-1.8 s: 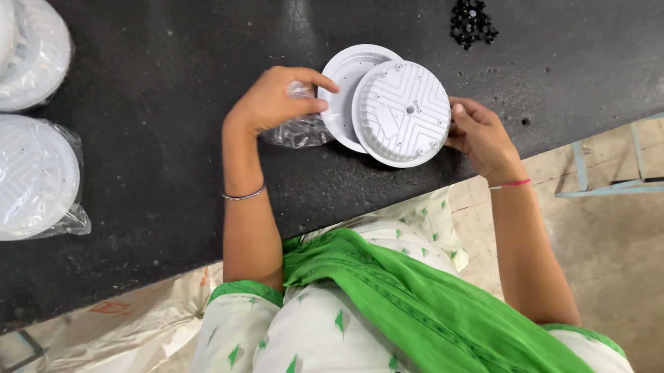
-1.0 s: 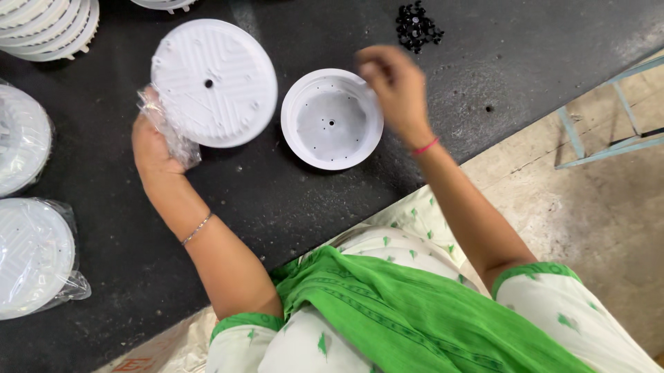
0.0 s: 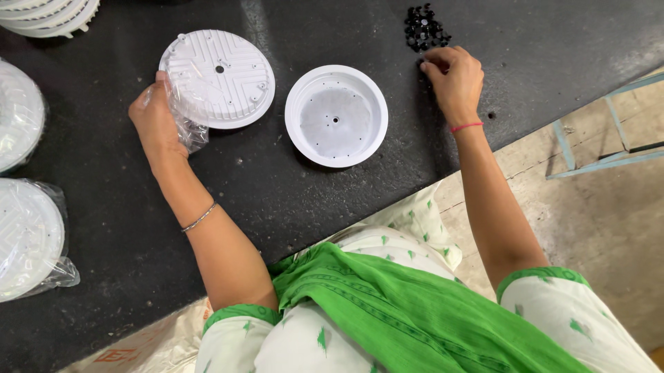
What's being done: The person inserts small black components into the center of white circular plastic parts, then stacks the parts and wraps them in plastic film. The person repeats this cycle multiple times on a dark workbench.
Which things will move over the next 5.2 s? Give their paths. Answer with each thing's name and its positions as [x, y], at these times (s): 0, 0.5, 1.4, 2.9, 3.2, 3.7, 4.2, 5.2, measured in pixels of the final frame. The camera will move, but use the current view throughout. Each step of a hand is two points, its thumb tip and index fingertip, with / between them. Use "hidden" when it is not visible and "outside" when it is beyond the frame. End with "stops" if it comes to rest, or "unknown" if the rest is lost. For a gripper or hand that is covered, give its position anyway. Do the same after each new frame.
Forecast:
white round plastic housing: [217, 79] [225, 82] [230, 87] stops
white round plastic housing: [336, 116] [336, 116] [355, 105] [353, 108] [354, 107] [355, 107] [356, 108] [353, 98]
clear plastic wrapper: [187, 122] [198, 124] [314, 147] [298, 150] stops
small black plug: [422, 62] [388, 71] [443, 74] [355, 106] [359, 104] hidden hidden [362, 104]
left hand: [161, 73]/[177, 76] [167, 78]/[167, 84] [328, 128]/[325, 114] [316, 126]/[315, 107] [317, 125]/[317, 109] [319, 122]/[317, 109] [322, 125]/[321, 108] [316, 122]/[317, 97]
right hand: [425, 64]/[430, 57] [394, 75]/[395, 65] [445, 78]/[446, 72] [359, 110]/[356, 101] [368, 96]/[364, 71] [364, 107]/[344, 47] [364, 106]/[347, 58] [373, 85]/[374, 54]

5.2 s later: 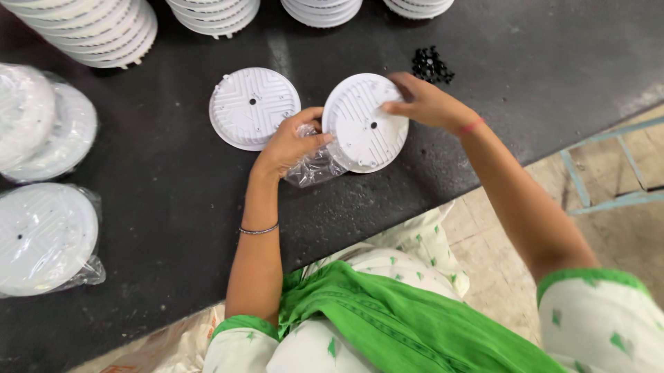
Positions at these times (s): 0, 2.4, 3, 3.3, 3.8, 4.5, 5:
white round plastic housing: [254, 108] [254, 108] [250, 103] [260, 106] [264, 101] [316, 48] outside
clear plastic wrapper: [314, 163] [214, 149] [212, 149] [222, 155] [241, 144] [259, 151] [263, 145]
left hand: [331, 140]/[333, 118] [185, 121]/[181, 112] [185, 120]/[181, 111] [215, 137]/[196, 96] [215, 111]/[222, 111] [246, 112]/[248, 100] [245, 110]/[237, 114]

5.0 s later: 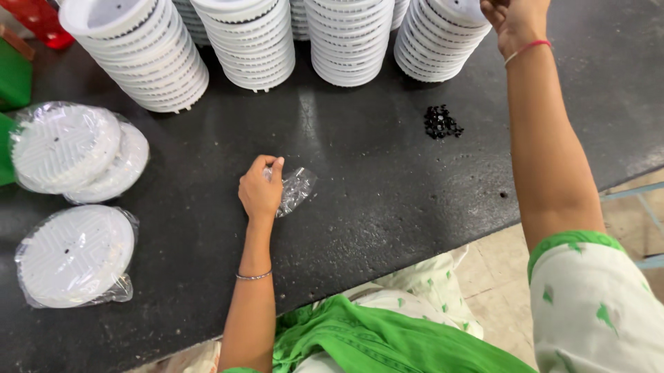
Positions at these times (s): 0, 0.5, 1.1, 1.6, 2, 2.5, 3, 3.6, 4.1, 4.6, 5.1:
white round plastic housing: [403, 59] [462, 7] hidden hidden hidden hidden hidden hidden hidden hidden hidden
clear plastic wrapper: [294, 190] [294, 187] [325, 178] [450, 206] [501, 242] hidden hidden hidden hidden hidden hidden
white round plastic housing: [77, 255] [77, 255] [77, 255] [77, 255] [77, 255] [77, 255] [77, 255] [77, 255] [77, 255] [134, 225] [349, 202]
clear plastic wrapper: [81, 261] [81, 261] [81, 261] [81, 261] [81, 261] [81, 261] [81, 261] [81, 261] [81, 261] [143, 237] [352, 210]
left hand: [281, 158]/[274, 162] [280, 158]/[273, 162] [303, 143]/[311, 161] [446, 198]/[443, 181] [468, 240]/[455, 199] [465, 240]/[462, 210] [469, 241]/[464, 212] [477, 232]/[474, 204] [331, 174]/[324, 165] [114, 219]/[65, 233] [338, 199]/[303, 174]

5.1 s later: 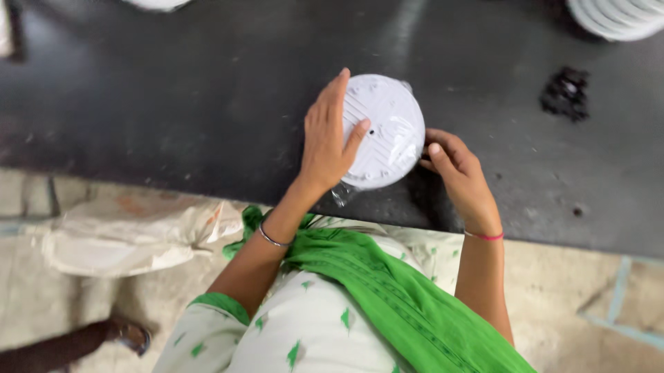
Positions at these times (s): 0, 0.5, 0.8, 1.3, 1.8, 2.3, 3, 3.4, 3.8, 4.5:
white round plastic housing: [376, 131] [383, 145] [343, 152] [342, 163] [346, 165] [351, 137] [359, 143] [371, 184] [370, 155] [373, 161]
white round plastic housing: hidden [419, 157] [373, 155] [368, 163] [369, 168] [372, 141] [383, 146] [396, 191] [394, 158] [399, 165]
clear plastic wrapper: [373, 141] [391, 151] [355, 160] [352, 171] [355, 175] [359, 143] [370, 146] [379, 191] [380, 158] [385, 164]
left hand: [366, 122]/[341, 75] [372, 136]/[366, 97] [355, 169]/[347, 119] [357, 169]/[350, 146] [339, 150]/[331, 148] [339, 152]/[349, 126] [358, 158]/[347, 152] [375, 167]/[366, 124] [380, 172]/[375, 131] [374, 170]/[369, 164]
right hand: [435, 145]/[424, 133] [433, 154]/[429, 137] [379, 161]/[385, 120] [368, 165]/[368, 143] [388, 156]/[391, 154] [360, 170]/[369, 123] [394, 158]/[398, 155] [411, 153]/[392, 129] [395, 168]/[391, 134] [415, 168]/[412, 165]

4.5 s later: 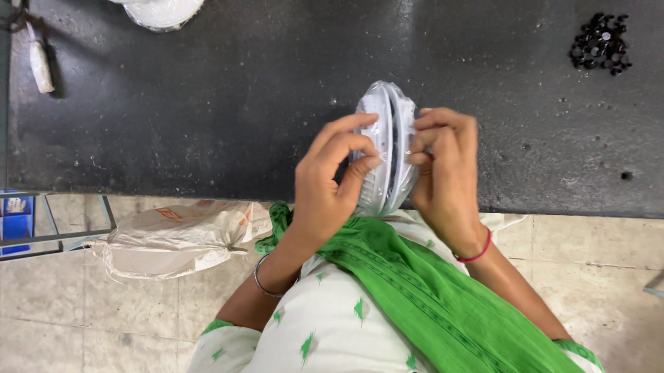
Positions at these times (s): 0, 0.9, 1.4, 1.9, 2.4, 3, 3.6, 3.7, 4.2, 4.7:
white round plastic housing: [373, 148] [369, 156] [358, 126] [386, 135] [378, 150] [431, 116] [469, 101] [467, 103] [446, 105] [440, 105]
white round plastic housing: [405, 149] [398, 157] [385, 130] hidden hidden [406, 168] [422, 146] [419, 150] [412, 159] hidden
clear plastic wrapper: [387, 149] [382, 157] [413, 123] [425, 147] [410, 161] [342, 110] [375, 113] [372, 104] [378, 88] [374, 94]
left hand: [376, 158]/[370, 152] [373, 154]/[372, 140] [344, 100]/[339, 95] [428, 133]/[430, 125] [344, 92]/[340, 80] [291, 66]/[310, 67] [381, 89]/[377, 72] [370, 71]/[364, 62] [374, 49]/[381, 55] [392, 36]/[373, 49]
right hand: [425, 150]/[420, 147] [412, 154]/[413, 147] [480, 124]/[482, 123] [458, 153]/[441, 137] [431, 155]/[435, 144] [488, 129]/[482, 127] [506, 140]/[509, 126] [499, 145]/[509, 123] [480, 152]/[492, 129] [580, 83]/[583, 52]

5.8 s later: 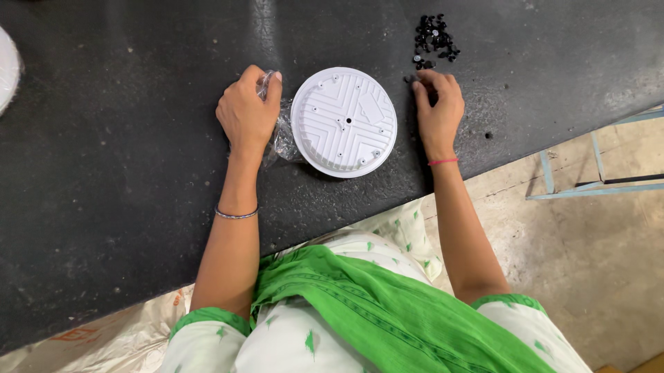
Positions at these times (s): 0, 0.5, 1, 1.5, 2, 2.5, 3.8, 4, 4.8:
white round plastic housing: [343, 121] [343, 121] [343, 121] [343, 121] [343, 121] [343, 121] [340, 121] [338, 120] [364, 123]
clear plastic wrapper: [281, 126] [285, 131] [286, 130] [288, 131] [290, 130] [290, 130] [265, 133] [261, 132] [279, 131]
small black plug: [410, 79] [409, 75] [345, 121] [344, 120] [343, 121] [335, 124] [335, 124] [335, 124] [360, 118]
left hand: [277, 74]/[265, 85] [277, 74]/[267, 84] [279, 73]/[268, 83] [280, 71]/[269, 81] [283, 70]/[272, 83] [282, 71]/[271, 80] [290, 103]/[267, 77] [290, 115]/[270, 73] [289, 78]/[269, 78]
right hand: [417, 83]/[421, 74] [411, 75]/[416, 71] [355, 125]/[352, 113] [357, 123]/[355, 111] [357, 124]/[356, 113] [360, 113]/[353, 57] [346, 120]/[328, 63] [350, 114]/[350, 58] [409, 130]/[393, 125]

